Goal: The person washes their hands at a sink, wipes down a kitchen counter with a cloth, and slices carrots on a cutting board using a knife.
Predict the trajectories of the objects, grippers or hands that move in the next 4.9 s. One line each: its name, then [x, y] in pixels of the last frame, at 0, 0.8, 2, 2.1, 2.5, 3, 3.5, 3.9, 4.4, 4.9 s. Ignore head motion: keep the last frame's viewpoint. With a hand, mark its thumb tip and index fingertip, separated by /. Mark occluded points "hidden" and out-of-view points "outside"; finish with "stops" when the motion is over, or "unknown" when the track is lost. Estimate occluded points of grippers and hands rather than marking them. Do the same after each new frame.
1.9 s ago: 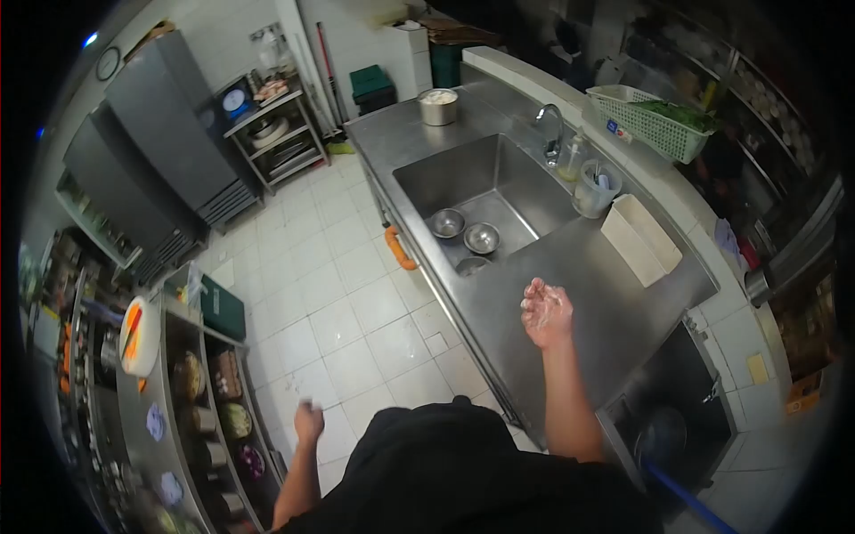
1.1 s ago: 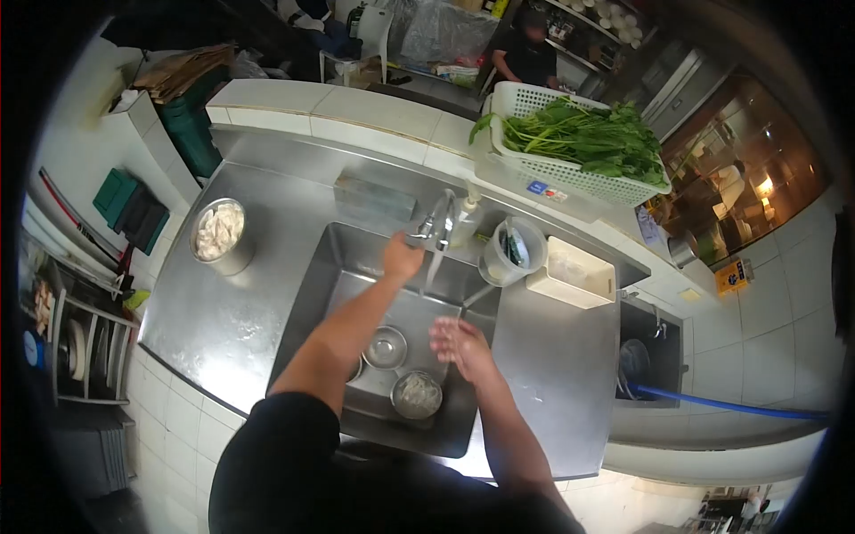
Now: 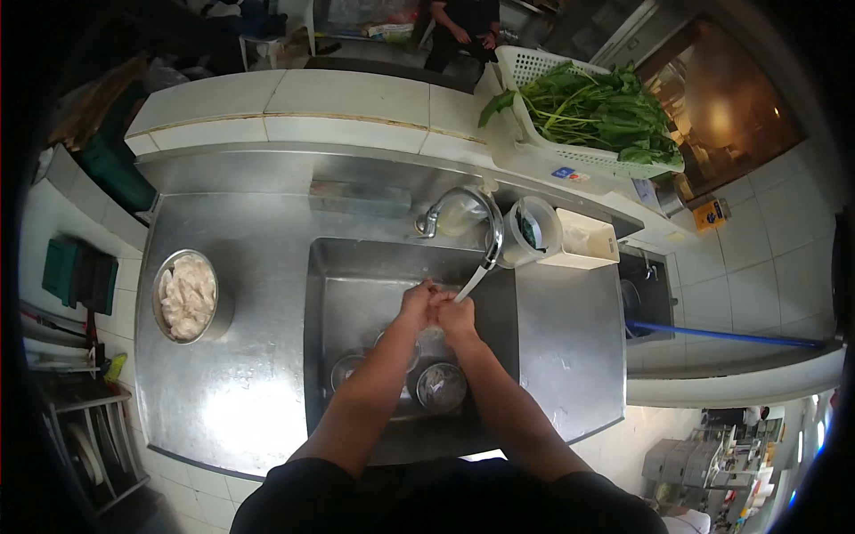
left hand: [447, 282]/[456, 290] [455, 307]/[451, 296] [497, 423]/[487, 430] [510, 452]/[498, 456] outside outside outside outside outside unknown
right hand: [436, 290]/[430, 292] [445, 286]/[438, 286] [460, 479]/[462, 454] [495, 508]/[495, 488] outside unknown

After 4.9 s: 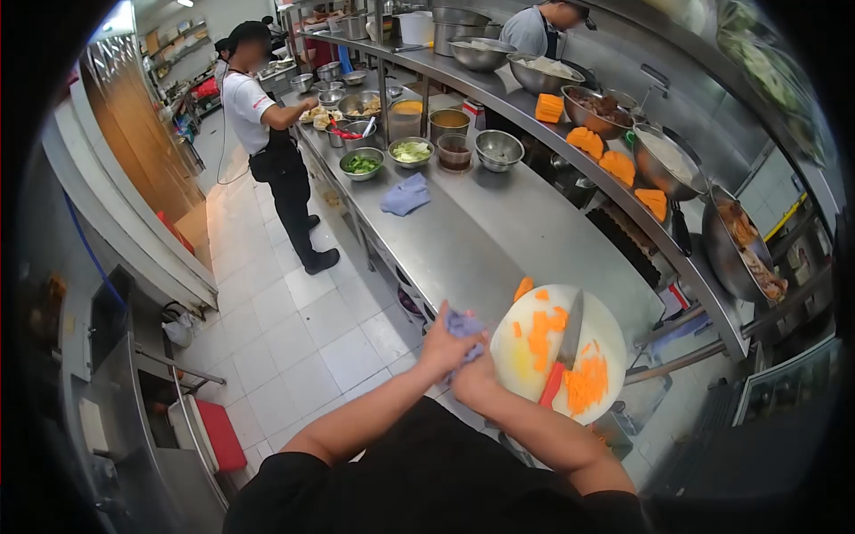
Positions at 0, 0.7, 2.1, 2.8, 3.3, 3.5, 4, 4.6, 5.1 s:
blue cloth: [465, 334] [452, 283] stops
red-handled kitchen knife: [565, 350] [564, 349] [570, 412] [556, 411] [560, 407] [572, 402] [565, 408] [556, 407] [554, 404]
carrot slices: hidden hidden [563, 321] [549, 389] [559, 390] [567, 390] [561, 385] [564, 389] [558, 392]
left hand: [483, 331]/[458, 304] [509, 288]/[489, 250] [562, 321]/[559, 319] [538, 388]/[552, 390] [550, 392]/[563, 392] [560, 388]/[570, 390] [560, 378]/[560, 369] [564, 383]/[567, 384] [558, 382]/[562, 383]
right hand: [465, 338]/[461, 312] [558, 391]/[575, 378] [570, 446]/[579, 440] [569, 447]/[578, 439] [573, 444]/[579, 439] [580, 442]/[586, 440] [575, 443]/[579, 444] [566, 451]/[570, 447] [568, 452]/[570, 449]

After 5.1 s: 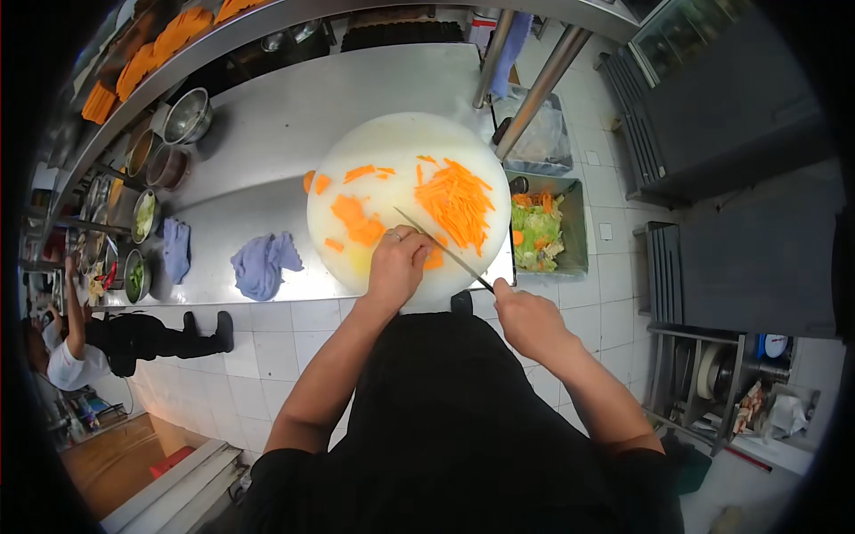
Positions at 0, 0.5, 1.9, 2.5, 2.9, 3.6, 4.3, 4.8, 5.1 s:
red-handled kitchen knife: [452, 255] [454, 259] [462, 264] [464, 270] [463, 273] [464, 262] [452, 267] [450, 271] [450, 274]
carrot slices: hidden hidden [375, 234] [375, 234] [380, 239] [423, 255] [427, 263] stops
left hand: [422, 246]/[427, 243] [420, 248]/[424, 243] [414, 252]/[416, 250] [414, 253]/[416, 249] [375, 241]/[372, 227] [420, 255]/[414, 243] [418, 259]/[421, 256] stops
right hand: [511, 304]/[510, 296] [511, 303]/[512, 296] [532, 299]/[526, 290] [521, 306]/[525, 295] [517, 316]/[526, 306] [511, 308]/[517, 297] [516, 315]/[513, 305] [510, 317]/[511, 310] [511, 321]/[510, 314]

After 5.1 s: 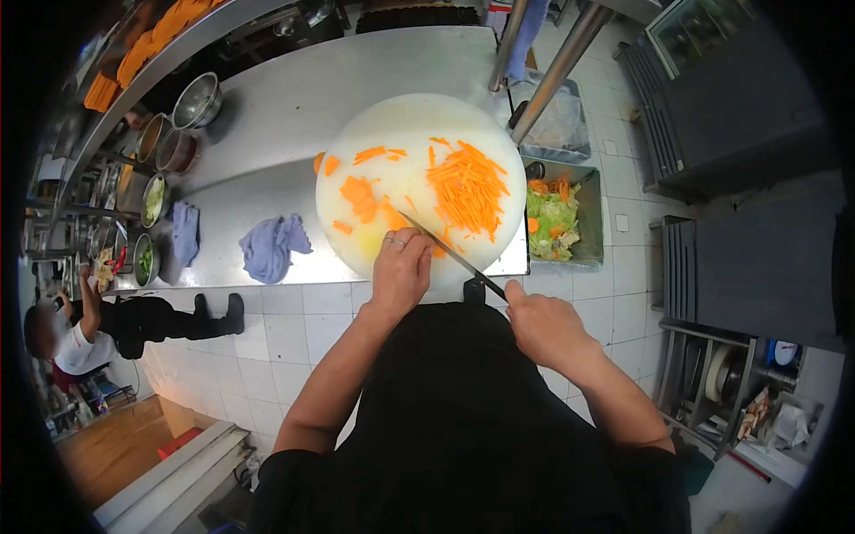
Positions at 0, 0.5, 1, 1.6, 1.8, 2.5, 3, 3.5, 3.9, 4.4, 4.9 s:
red-handled kitchen knife: [461, 260] [462, 264] [468, 263] [481, 248] [471, 246] [464, 250] [463, 253] [459, 254] [454, 258] [466, 260] [470, 245]
carrot slices: [393, 216] [393, 216] [393, 216] [392, 219] [400, 229] [444, 245] [443, 247] [440, 248] hidden hidden hidden
carrot slices: [357, 194] [357, 194] [357, 194] [357, 194] [357, 194] [357, 194] [357, 194] [357, 194] [357, 190] [362, 191] [437, 236]
left hand: [426, 245]/[429, 242] [425, 248]/[428, 243] [426, 247]/[429, 244] [411, 230]/[410, 225] [416, 233]/[413, 222] [431, 244]/[434, 238] [431, 243]/[432, 240] [429, 243]/[430, 242] [360, 192]/[353, 182] [362, 196]/[355, 185] [439, 256]/[433, 249]
right hand: [522, 311]/[522, 304] [512, 312]/[520, 305] [521, 311]/[529, 303] [527, 302]/[536, 291] [520, 298]/[527, 286] [526, 302]/[523, 290] [525, 300]/[523, 291] [511, 300]/[516, 292] [502, 306]/[514, 291] [505, 306]/[514, 291] [507, 292]/[516, 282]

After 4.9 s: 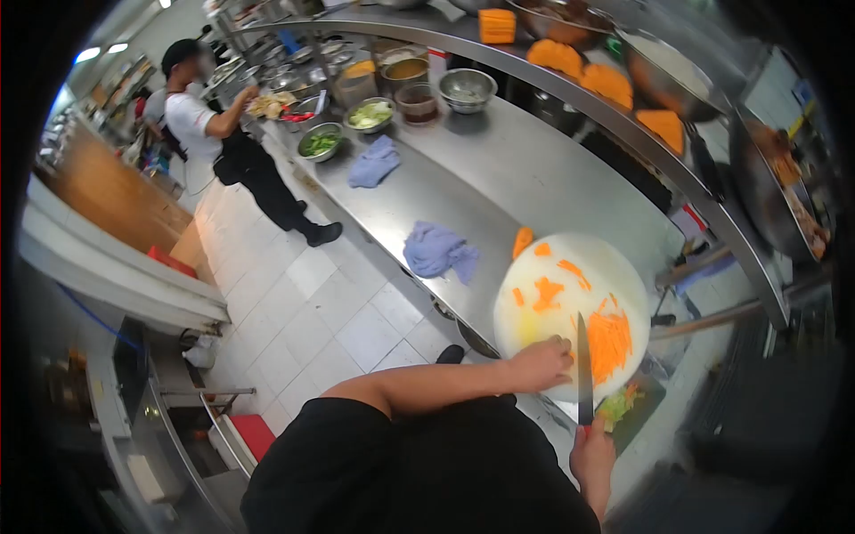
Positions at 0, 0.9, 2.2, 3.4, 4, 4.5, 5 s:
red-handled kitchen knife: [585, 380] [572, 386] [570, 388] [589, 374] [578, 379] stops

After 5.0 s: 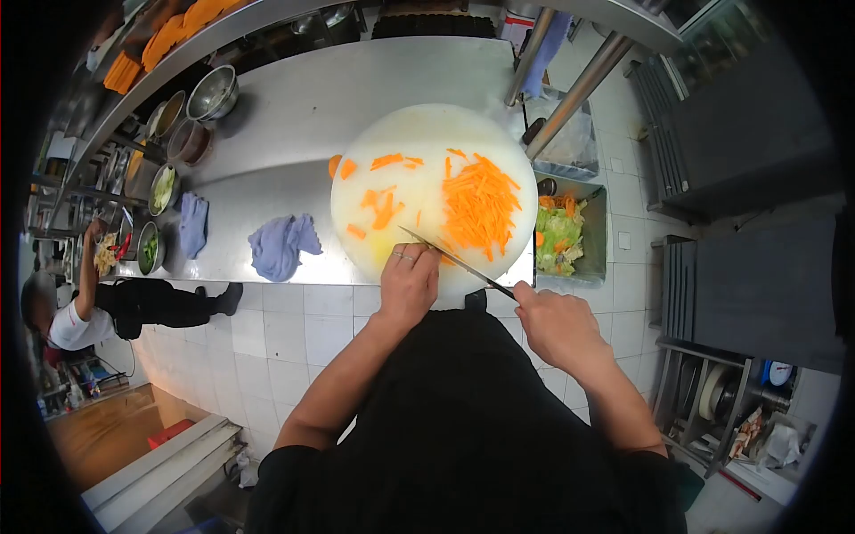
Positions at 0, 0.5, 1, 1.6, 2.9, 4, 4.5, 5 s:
red-handled kitchen knife: [465, 267] [468, 264] [485, 243] [460, 265] [486, 244] [452, 266] [453, 281] [467, 259]
carrot slices: [383, 216] [385, 216] [423, 242] [444, 262] hidden hidden hidden hidden
carrot slices: [370, 199] [370, 199] [370, 199] [370, 199] [378, 206] [432, 255] [444, 251] hidden
small carrot piece: [357, 231] [357, 231] [357, 231] [357, 231] [357, 231] [357, 231] [356, 233] [433, 250]
left hand: [430, 259]/[437, 252] [404, 243]/[406, 233] [407, 237]/[412, 229] [426, 254]/[428, 252] [382, 207]/[382, 196] [423, 258]/[423, 254] [352, 229]/[350, 219] [426, 249]/[425, 243]

